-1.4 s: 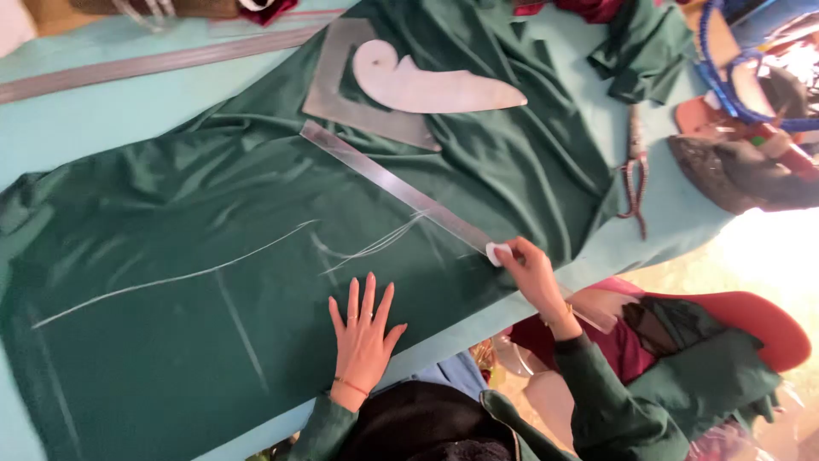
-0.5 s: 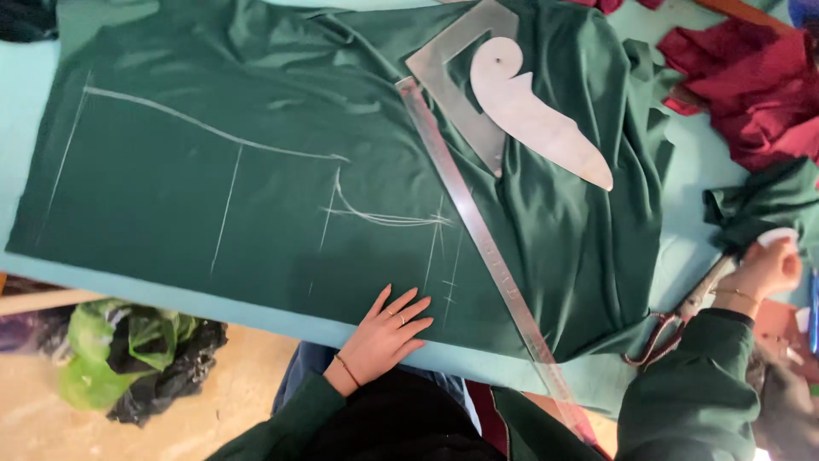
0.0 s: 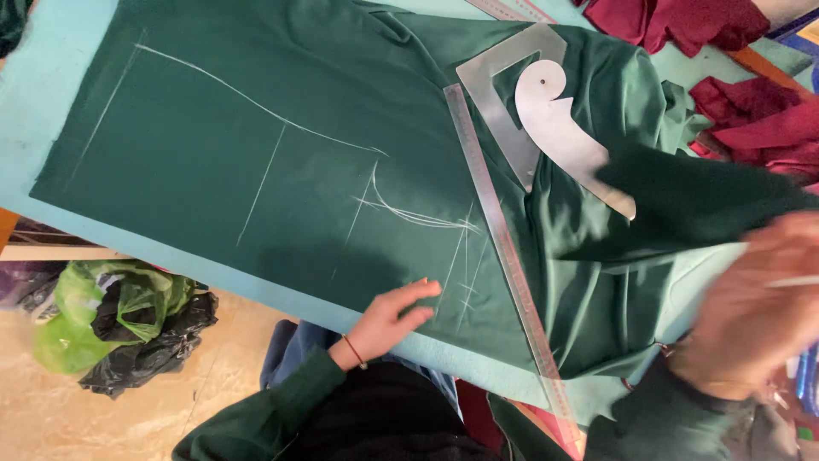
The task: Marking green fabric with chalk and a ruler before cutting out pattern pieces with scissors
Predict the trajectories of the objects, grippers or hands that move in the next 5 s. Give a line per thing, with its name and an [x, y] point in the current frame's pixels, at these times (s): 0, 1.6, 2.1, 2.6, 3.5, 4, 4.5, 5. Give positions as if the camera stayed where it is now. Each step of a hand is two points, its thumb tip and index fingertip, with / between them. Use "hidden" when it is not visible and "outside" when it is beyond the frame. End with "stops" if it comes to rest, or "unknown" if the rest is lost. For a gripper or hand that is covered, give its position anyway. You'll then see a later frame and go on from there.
white tailor's chalk: hidden [349, 246] [393, 274] [459, 280] [437, 332] [405, 385] [407, 372] [407, 371]
clear straight ruler: [512, 266] [512, 266] [512, 266] [512, 266] [432, 306] [394, 350] [394, 341] [394, 342]
cut green fabric pattern piece: hidden outside [202, 165] [189, 171] stops
left hand: [426, 310]/[437, 289] [52, 108]/[99, 115] [279, 251]/[286, 225] [237, 246]/[241, 246] [350, 235]/[356, 193] [361, 238]/[371, 198] stops

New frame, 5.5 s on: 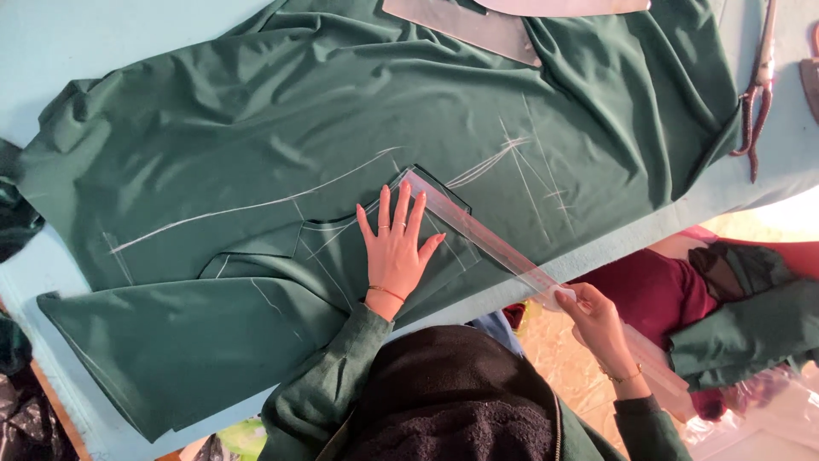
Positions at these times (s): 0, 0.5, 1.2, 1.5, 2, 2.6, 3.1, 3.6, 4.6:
white tailor's chalk: [562, 296] [560, 295] [553, 293] [611, 297] [622, 295] [622, 290] [622, 293] [623, 289] [570, 193]
clear straight ruler: [543, 284] [551, 285] [556, 287] [600, 289] [624, 281] [623, 276] [623, 276] [621, 273] [601, 256]
left hand: [442, 233]/[424, 192] [444, 230]/[428, 190] [447, 231]/[430, 191] [518, 223]/[505, 179] [537, 214]/[524, 171] [538, 211]/[524, 168] [538, 211]/[522, 167] [538, 212]/[521, 168] [537, 194]/[521, 175]
right hand: [552, 297]/[558, 297] [546, 294]/[554, 296] [549, 293]/[552, 292] [606, 294]/[603, 293] [626, 293]/[619, 297] [623, 289]/[618, 292] [622, 290]/[617, 297] [622, 286]/[617, 293] [568, 193]/[569, 189]

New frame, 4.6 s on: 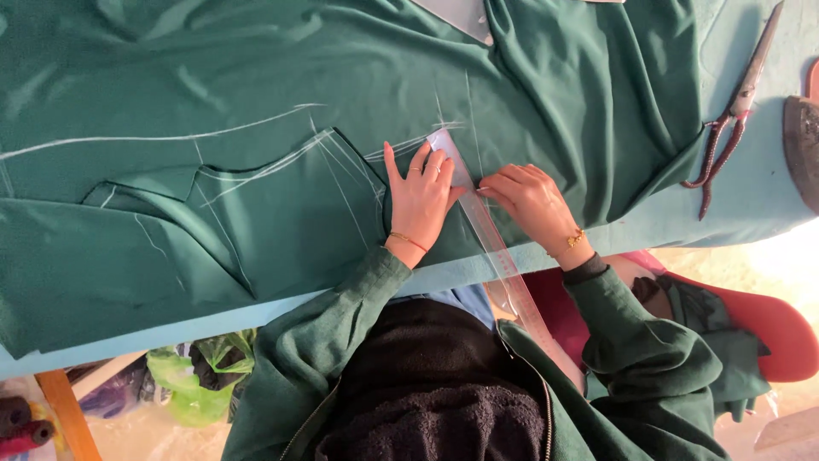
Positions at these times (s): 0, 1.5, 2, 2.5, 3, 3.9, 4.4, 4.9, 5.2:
white tailor's chalk: [484, 191] [539, 272] [528, 331] [501, 368] stops
clear straight ruler: [504, 264] [504, 268] [512, 308] [495, 353] stops
left hand: [462, 186]/[446, 163] [459, 186]/[445, 165] [473, 226]/[468, 186] [470, 261]/[475, 220] [465, 251]/[468, 225] [454, 241]/[458, 234] stops
right hand: [481, 190]/[485, 186] [540, 268]/[542, 268] [527, 325]/[522, 331] [510, 364]/[504, 367] stops

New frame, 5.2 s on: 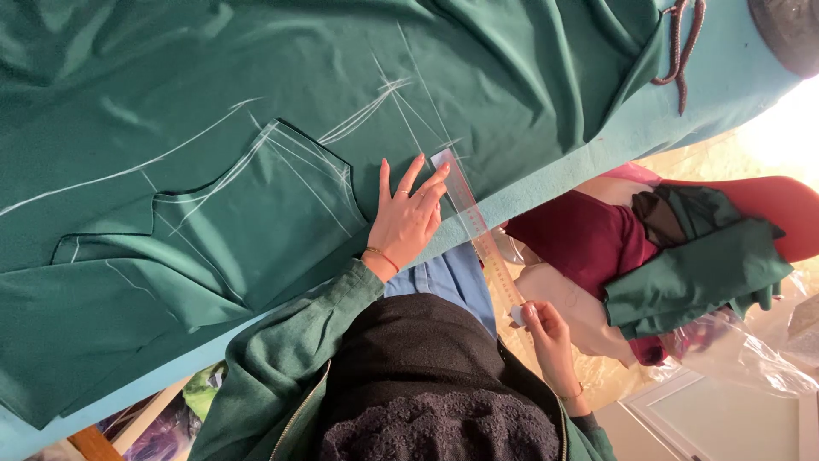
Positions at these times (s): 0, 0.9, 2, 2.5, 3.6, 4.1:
white tailor's chalk: [518, 315] [519, 320] [510, 248] [514, 246] [518, 241] hidden
clear straight ruler: [511, 300] [509, 305] [506, 242] [504, 234] [512, 231] [410, 213]
left hand: [434, 202]/[440, 193] [434, 204]/[438, 197] [430, 171]/[404, 126] [429, 169]/[403, 121] [431, 167]/[405, 120] [419, 205]/[424, 202]
right hand: [527, 308]/[521, 312] [527, 312]/[520, 316] [511, 243]/[512, 244] [514, 239]/[514, 241] [517, 234]/[518, 236] [447, 267]/[442, 265]

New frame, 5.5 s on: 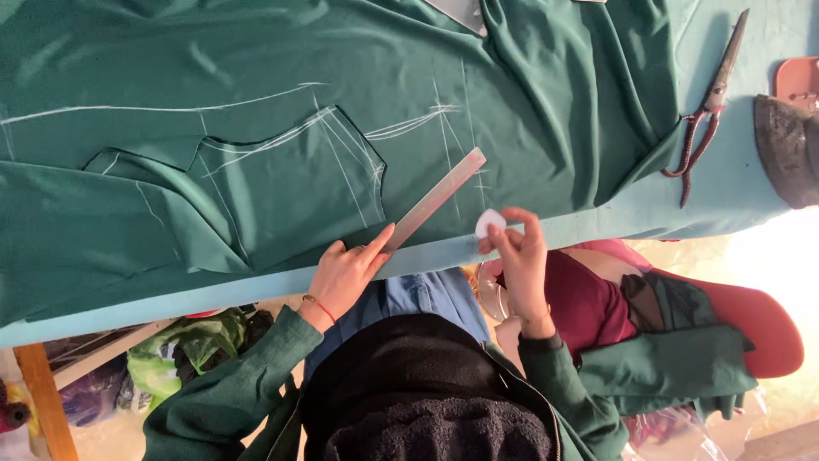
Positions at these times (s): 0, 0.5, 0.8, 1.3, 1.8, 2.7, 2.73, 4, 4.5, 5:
white tailor's chalk: [490, 224] [480, 178] [478, 177] [473, 184] [482, 176] [409, 276] [418, 273] [425, 241] [413, 242] [460, 180]
clear straight ruler: [377, 254] [378, 259] [374, 257] [377, 256] [378, 257] [378, 260] [376, 259] [307, 134] stops
left hand: [387, 255]/[395, 227] [389, 255]/[395, 228] [389, 255]/[394, 227] [390, 255]/[395, 227] [392, 259]/[396, 231] [389, 260]/[395, 230] [388, 259]/[394, 229] [387, 266]/[400, 240] stops
right hand: [491, 227]/[502, 211] [482, 178]/[489, 170] [479, 178]/[488, 170] [475, 183]/[480, 177] [485, 174]/[493, 168] [410, 282]/[406, 262] [418, 279]/[414, 261] [424, 256]/[425, 248] [411, 260]/[413, 254] [447, 194]/[448, 192]

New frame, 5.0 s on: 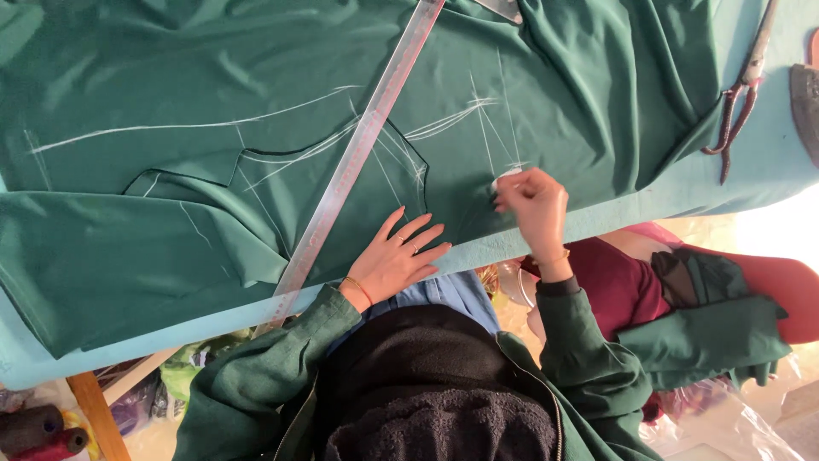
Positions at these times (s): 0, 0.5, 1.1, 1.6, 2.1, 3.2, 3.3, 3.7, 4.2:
white tailor's chalk: [507, 177] [479, 200] [491, 188] [521, 181] [494, 188] [468, 223] [464, 238] [500, 234] [602, 184]
left hand: [440, 267]/[454, 243] [439, 267]/[450, 244] [438, 267]/[451, 245] [437, 266]/[450, 245] [437, 266]/[447, 244] [437, 265]/[446, 244] [437, 265]/[444, 244] [430, 259]/[439, 240] [340, 261]/[319, 224]
right hand: [494, 192]/[495, 190] [479, 209]/[476, 208] [489, 194]/[487, 193] [524, 180]/[532, 169] [492, 193]/[502, 179] [467, 230]/[468, 219] [464, 246]/[466, 237] [508, 240]/[502, 232] [609, 190]/[602, 194]

